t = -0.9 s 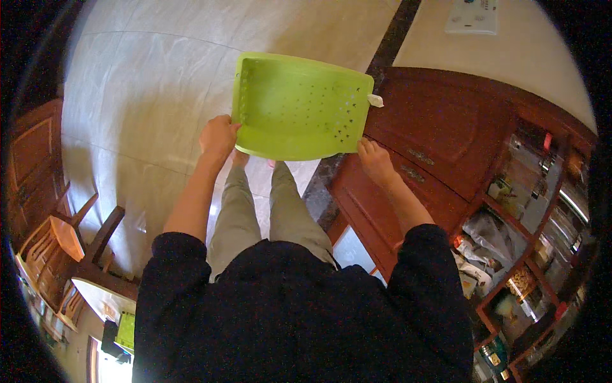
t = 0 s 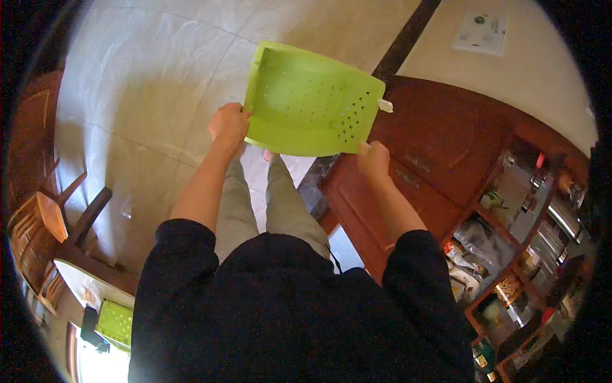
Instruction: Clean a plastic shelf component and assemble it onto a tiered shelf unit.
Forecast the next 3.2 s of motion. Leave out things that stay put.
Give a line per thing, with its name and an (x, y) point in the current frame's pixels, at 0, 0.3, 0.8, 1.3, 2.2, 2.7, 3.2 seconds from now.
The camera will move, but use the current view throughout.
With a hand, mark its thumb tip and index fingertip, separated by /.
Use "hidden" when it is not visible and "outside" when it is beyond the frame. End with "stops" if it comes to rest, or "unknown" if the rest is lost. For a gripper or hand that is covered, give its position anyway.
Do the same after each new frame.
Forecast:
white plastic connector leg: hidden hidden hidden hidden hidden (224, 140) (256, 114)
left hand: (247, 113)/(240, 114) (251, 114)/(243, 115) (251, 111)/(244, 113) (255, 113)/(246, 113) (257, 113)/(248, 113) (219, 127)/(230, 122) (244, 122)/(247, 119)
right hand: (364, 143)/(369, 148) (368, 138)/(363, 151) (389, 117)/(395, 129) (390, 98)/(396, 107) (391, 102)/(386, 100) (301, 110)/(297, 109) (264, 113)/(265, 106)

